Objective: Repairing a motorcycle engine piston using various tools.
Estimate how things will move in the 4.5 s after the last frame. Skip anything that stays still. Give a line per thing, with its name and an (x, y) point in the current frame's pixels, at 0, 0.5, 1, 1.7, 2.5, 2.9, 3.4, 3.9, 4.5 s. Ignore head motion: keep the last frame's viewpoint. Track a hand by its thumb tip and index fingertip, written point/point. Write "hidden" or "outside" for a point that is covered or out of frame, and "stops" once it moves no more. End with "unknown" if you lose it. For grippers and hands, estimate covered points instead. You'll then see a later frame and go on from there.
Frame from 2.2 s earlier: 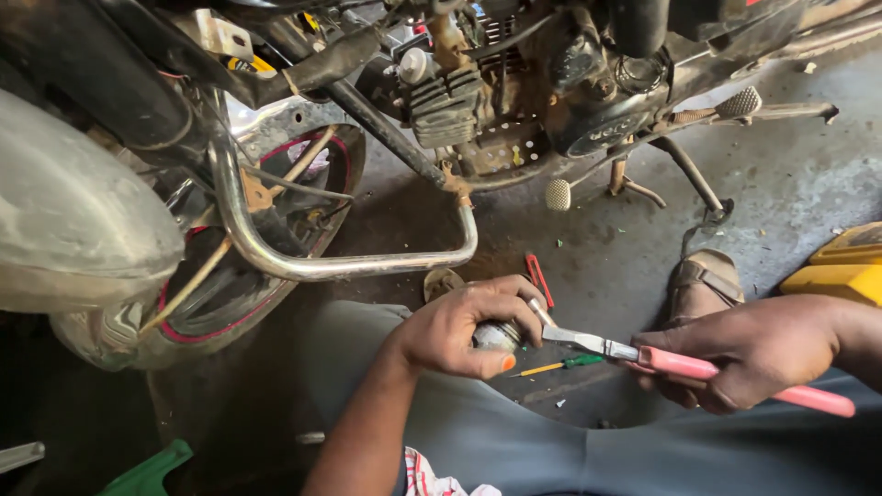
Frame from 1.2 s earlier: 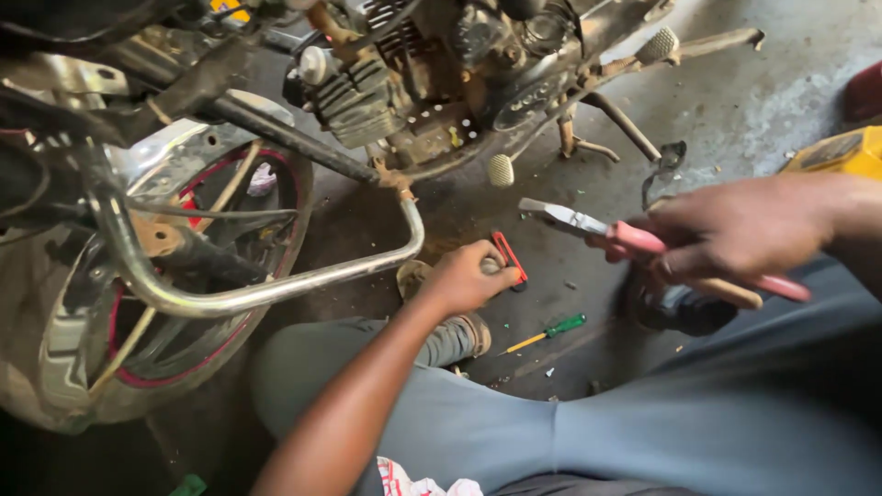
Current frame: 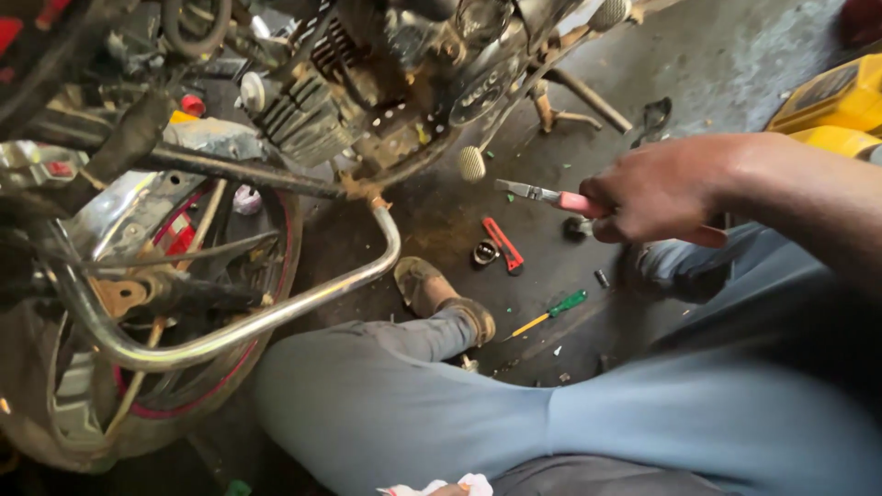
metal engine piston: (485, 252) (485, 252) (485, 252) (491, 250) (497, 243) (493, 232) (485, 252) (376, 239) (330, 244)
pink-handled pliers: (572, 203) (559, 200) (575, 197) (581, 188) (564, 188) (562, 183) (557, 179) (529, 235) (482, 300)
right hand: (598, 235)/(607, 223) (588, 230)/(603, 230) (596, 215)/(641, 223) (611, 202)/(613, 197) (590, 206)/(600, 205) (595, 207)/(562, 195) (576, 199)/(587, 172) (578, 279)/(548, 269) (560, 355)/(501, 326)

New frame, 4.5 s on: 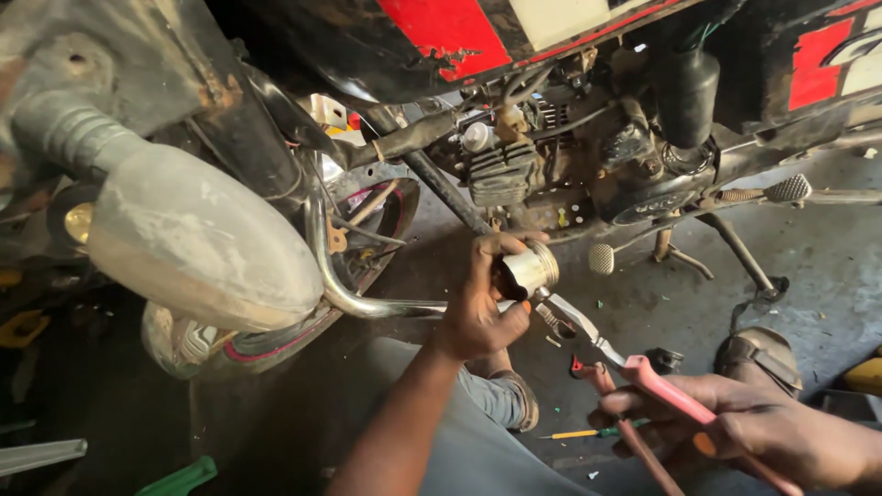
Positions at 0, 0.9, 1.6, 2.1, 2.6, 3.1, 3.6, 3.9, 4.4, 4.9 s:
metal engine piston: (528, 270) (506, 276) (482, 270) (509, 283) (514, 283) (511, 280) (514, 280) (509, 275) (506, 263) (530, 283)
pink-handled pliers: (630, 372) (612, 374) (634, 366) (619, 377) (621, 391) (626, 389) (626, 387) (628, 380) (633, 377) (620, 376)
steel piston pin: (542, 293) hidden (510, 296) (520, 300) (529, 304) (537, 308) (538, 306) (539, 305) (526, 292) hidden
left hand: (522, 301)/(516, 247) (533, 295)/(504, 256) (488, 274)/(469, 243) (528, 294)/(506, 239) (530, 289)/(518, 246) (529, 289)/(515, 246) (529, 283)/(515, 244) (524, 269)/(508, 239) (508, 261)/(507, 236) (525, 280)/(535, 254)
right hand: (710, 447)/(633, 403) (659, 457)/(608, 397) (689, 439)/(634, 390) (691, 453)/(615, 402) (657, 440)/(610, 409) (680, 475)/(618, 420) (674, 460)/(619, 424) (684, 460)/(647, 430) (689, 461)/(626, 410) (679, 460)/(605, 396)

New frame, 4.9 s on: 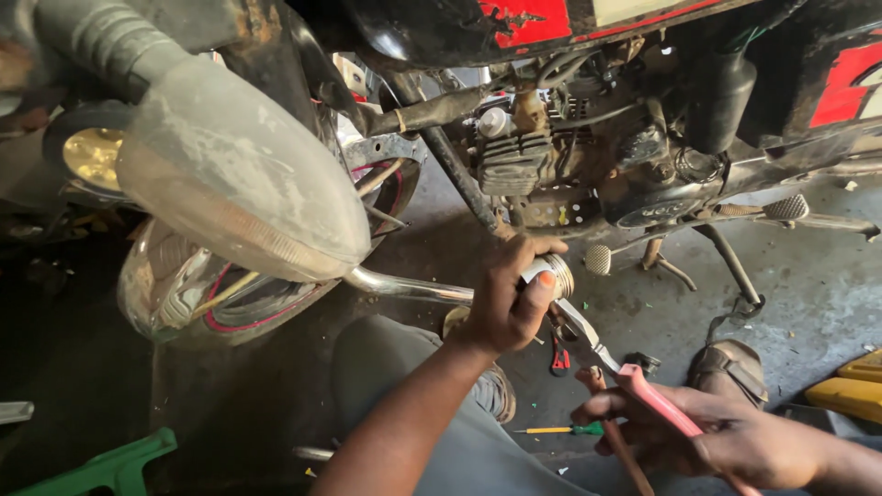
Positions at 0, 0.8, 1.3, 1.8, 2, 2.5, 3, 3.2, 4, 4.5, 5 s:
metal engine piston: (547, 276) (540, 278) (530, 284) (529, 277) (528, 284) (526, 283) (530, 278) (533, 272) (552, 270) (538, 270) (528, 266)
pink-handled pliers: (623, 376) (618, 391) (610, 394) (609, 389) (606, 394) (609, 393) (616, 394) (620, 387) (641, 350) (625, 357) (642, 354)
steel piston pin: hidden hidden hidden hidden hidden hidden hidden (545, 303) (574, 245) (539, 239) (528, 237)
left hand: (546, 271)/(554, 246) (542, 273)/(545, 253) (532, 280)/(535, 250) (528, 274)/(532, 247) (529, 276)/(530, 246) (525, 280)/(533, 246) (533, 274)/(530, 242) (535, 273)/(533, 241) (541, 246)/(551, 243) (536, 247)/(542, 248) (513, 231)/(522, 243)
right hand: (678, 462)/(605, 395) (630, 406)/(598, 419) (647, 458)/(598, 399) (646, 467)/(604, 393) (653, 468)/(603, 385) (637, 409)/(598, 413) (666, 469)/(615, 382) (674, 468)/(604, 405) (653, 392)/(639, 363) (653, 398)/(626, 344) (679, 416)/(650, 384)

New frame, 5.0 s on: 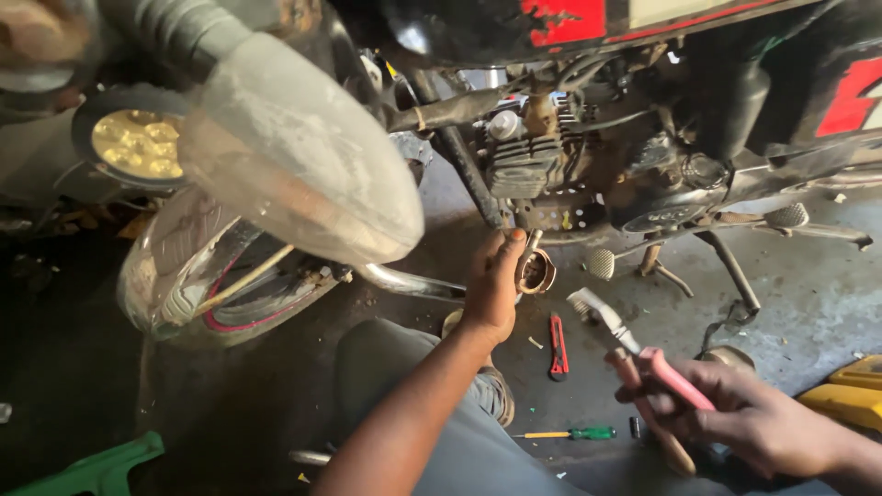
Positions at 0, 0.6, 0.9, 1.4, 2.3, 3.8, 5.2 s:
metal engine piston: (533, 270) (558, 292) (563, 309) (563, 306) (568, 311) (570, 310) (570, 318)
pink-handled pliers: (644, 360) (636, 389) (644, 388) (646, 358) (657, 415) (639, 468) (651, 472)
steel piston pin: (533, 241) (569, 267) (581, 284) (581, 288) (585, 286) (584, 283) (591, 293)
left hand: (518, 235)/(527, 247) (539, 258)/(552, 269) (550, 268)/(566, 278) (553, 274)/(568, 285) (559, 277)/(574, 287) (552, 274)/(570, 284) (559, 284)/(572, 280)
right hand: (681, 421)/(651, 389) (670, 431)/(661, 415) (673, 417)/(666, 408) (673, 416)/(676, 423) (705, 441)/(692, 453) (720, 487)/(693, 480) (739, 493)/(693, 480)

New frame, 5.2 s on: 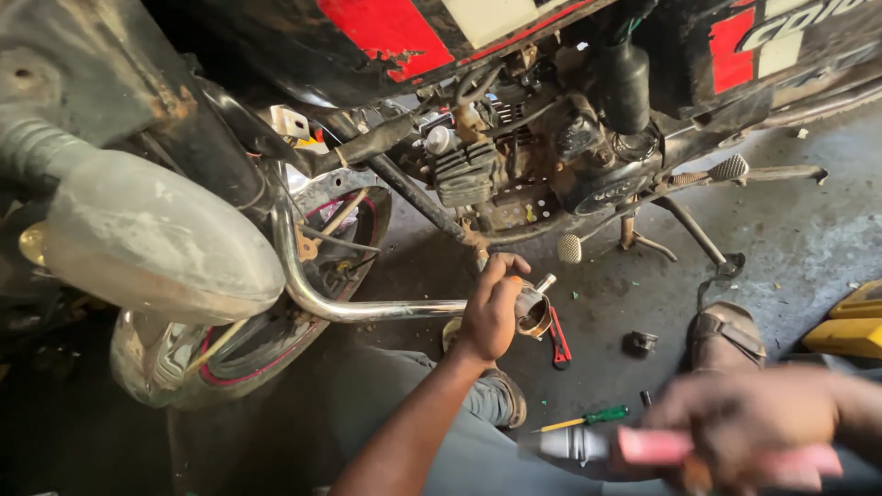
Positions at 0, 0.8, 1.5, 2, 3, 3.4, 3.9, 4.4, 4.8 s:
metal engine piston: (531, 310) (484, 320) (478, 320) (476, 319) (490, 278) (481, 285) (499, 294) (504, 302) (518, 307)
pink-handled pliers: (623, 445) (594, 372) (579, 377) (579, 372) (560, 366) (584, 366) (599, 342) (602, 350) (607, 359)
steel piston pin: (546, 282) (520, 326) (515, 328) (513, 324) (517, 305) (532, 298) (540, 302) (549, 306) (549, 306)
left hand: (514, 280)/(525, 273) (501, 328)/(511, 298) (497, 336)/(502, 309) (498, 315)/(500, 307) (513, 266)/(504, 258) (498, 274)/(497, 272) (528, 295)/(523, 279) (535, 301)/(527, 277) (508, 296)/(528, 271)
right hand: (704, 451)/(664, 445) (690, 414)/(615, 377) (682, 420)/(616, 394) (687, 413)/(608, 376) (665, 422)/(604, 339) (687, 424)/(619, 332) (623, 358)/(615, 337) (598, 365)/(605, 354) (609, 377)/(617, 363)

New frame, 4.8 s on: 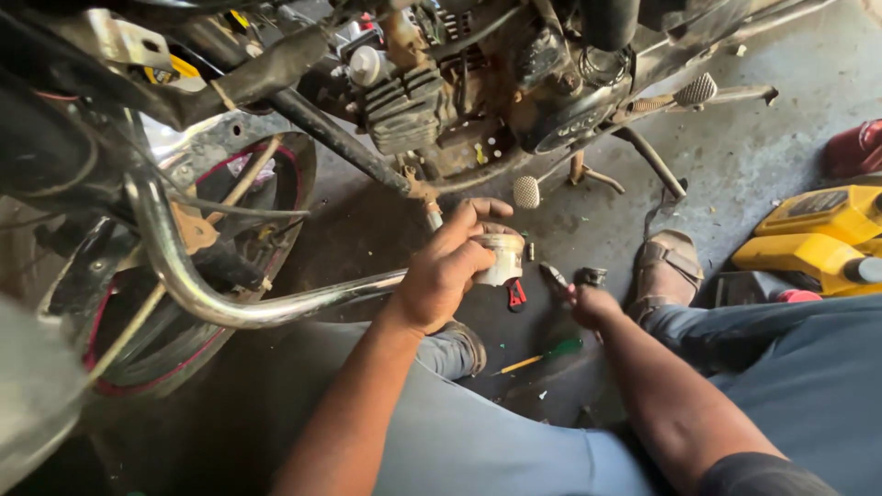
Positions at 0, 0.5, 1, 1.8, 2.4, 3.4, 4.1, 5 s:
metal engine piston: (498, 258) (505, 223) (588, 241) (633, 275) (624, 296) (608, 260) (602, 262) (607, 294)
pink-handled pliers: (572, 292) (667, 321) stops
left hand: (487, 247)/(505, 214) (523, 249)/(499, 170) (607, 292)/(554, 195) (633, 316)/(616, 231) (618, 333)/(618, 250) (616, 317)/(586, 222) (642, 312)/(593, 223) (637, 334)/(612, 269)
right hand: (566, 306)/(573, 291) (533, 261)/(531, 249) (650, 279)/(605, 207) (657, 312)/(652, 227) (641, 333)/(647, 246) (658, 258)/(612, 242) (638, 291)/(613, 238) (645, 313)/(622, 259)

